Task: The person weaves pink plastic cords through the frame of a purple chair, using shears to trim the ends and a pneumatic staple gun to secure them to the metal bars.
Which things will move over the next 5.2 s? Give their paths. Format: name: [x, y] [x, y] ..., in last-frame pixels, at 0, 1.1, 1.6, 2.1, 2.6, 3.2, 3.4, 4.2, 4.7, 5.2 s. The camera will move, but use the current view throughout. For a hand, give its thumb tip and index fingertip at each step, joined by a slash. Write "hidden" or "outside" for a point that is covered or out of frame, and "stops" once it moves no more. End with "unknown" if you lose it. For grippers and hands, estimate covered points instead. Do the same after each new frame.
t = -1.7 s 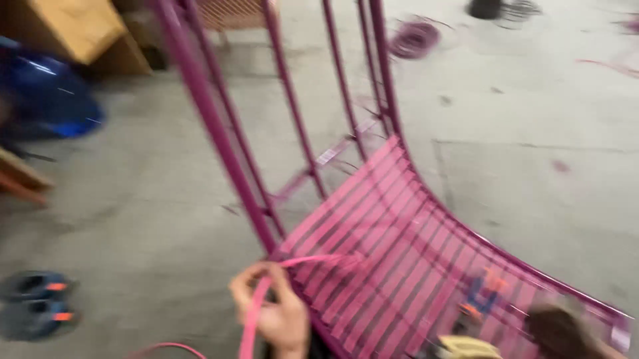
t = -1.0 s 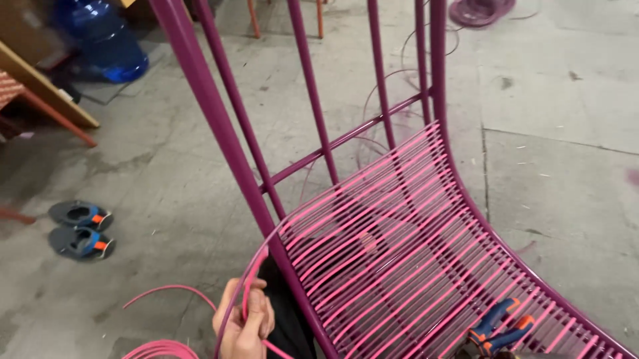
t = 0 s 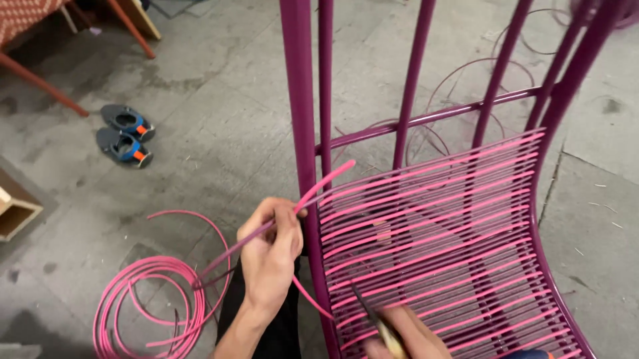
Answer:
short pink plastic cord: [295, 219] [278, 216] [249, 227] [331, 238] [322, 246] [235, 284] [256, 268] [366, 235] [379, 253] [363, 304]
long purple plastic cord: [250, 237] [230, 237] [211, 224] [287, 207] [283, 219] [248, 298] [238, 273] [346, 258] [358, 275] [373, 320]
yellow-handled shears: [384, 329] [331, 249] [355, 271] hidden hidden [430, 350] stops
left hand: [288, 207]/[300, 219] [274, 204]/[287, 222] [250, 201]/[268, 200] [328, 205]/[317, 210] [304, 209]/[311, 213] [201, 240]/[246, 252] [220, 250]/[266, 245] [378, 260]/[401, 257] [392, 296]/[402, 290] [397, 342]/[397, 315]
right hand: [378, 334]/[380, 316] [320, 263]/[326, 246] [344, 273]/[355, 283] unknown

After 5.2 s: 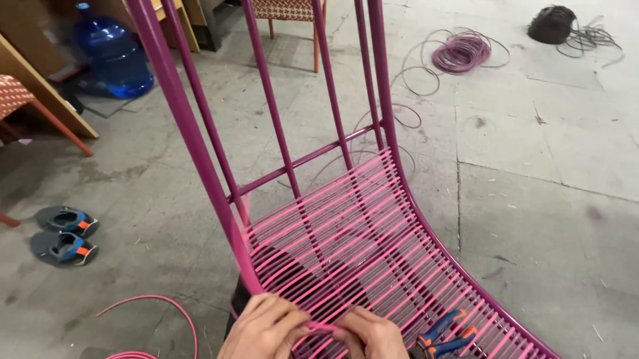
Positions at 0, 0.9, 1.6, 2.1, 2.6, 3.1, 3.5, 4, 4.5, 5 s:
short pink plastic cord: [275, 309] [320, 307] [320, 302] [323, 305] [286, 317] [293, 304] [325, 262] [352, 179] [365, 175] [370, 173]
long purple plastic cord: [285, 321] [312, 315] [314, 301] [316, 307] [281, 320] [278, 317] [312, 267] [339, 188] [352, 180] [365, 173]
left hand: [305, 333]/[301, 310] [306, 308]/[313, 327] [307, 308]/[311, 322] [321, 310]/[334, 332] [313, 295]/[315, 291] [325, 282]/[329, 282] [379, 224]/[379, 225] [379, 152]/[378, 152] [385, 166]/[387, 157] [392, 159]/[392, 154]
right hand: [336, 330]/[340, 325] [352, 286]/[350, 281] [336, 280]/[331, 271] [332, 280]/[326, 270] [331, 279]/[332, 285] [344, 262]/[345, 264] [394, 213]/[391, 215] [420, 146]/[417, 144] [409, 144]/[409, 138] [404, 141]/[405, 141]

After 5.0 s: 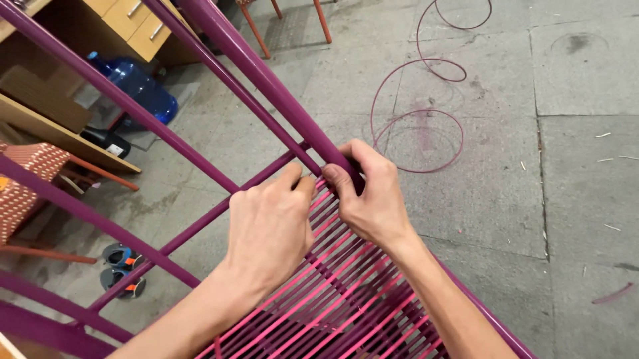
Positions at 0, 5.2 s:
short pink plastic cord: [270, 239] [265, 252]
long purple plastic cord: [260, 244] [244, 256]
left hand: [307, 203]/[306, 194] [294, 198]/[285, 186]

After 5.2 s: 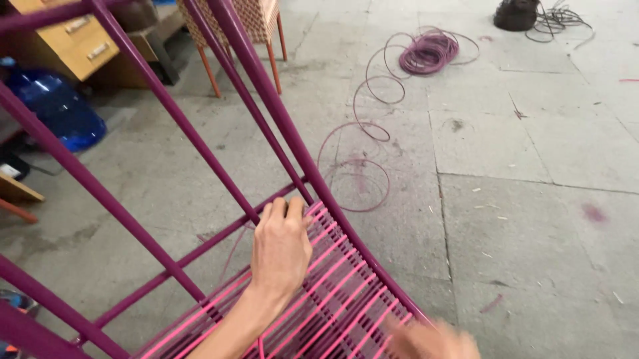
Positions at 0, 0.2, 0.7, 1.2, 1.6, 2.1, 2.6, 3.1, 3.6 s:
short pink plastic cord: [275, 264] [272, 268] [280, 254] [258, 270] [252, 265] [255, 273] [252, 271] [251, 288] [258, 285]
long purple plastic cord: [255, 267] [252, 274] [278, 249] [262, 262] [261, 257] [264, 263] [261, 259] [260, 265] [251, 289]
left hand: [305, 219]/[300, 208] [309, 225]/[302, 215] [291, 254]/[281, 230] [246, 283]/[254, 266] [244, 275]/[252, 261] [255, 280]/[270, 254] [249, 297]/[265, 254] [241, 303]/[267, 269] [240, 328]/[264, 294]

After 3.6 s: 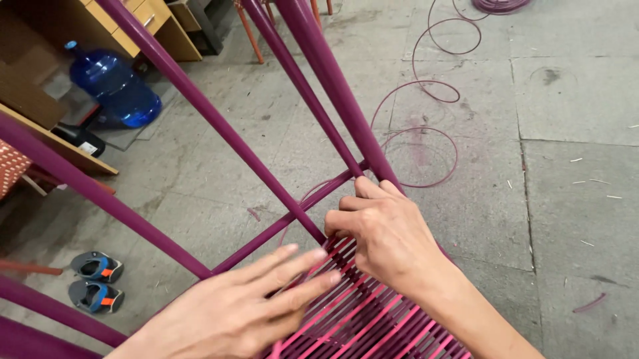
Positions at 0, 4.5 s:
short pink plastic cord: [298, 289] [310, 248]
left hand: [278, 342]/[305, 303] [292, 263]/[291, 254]

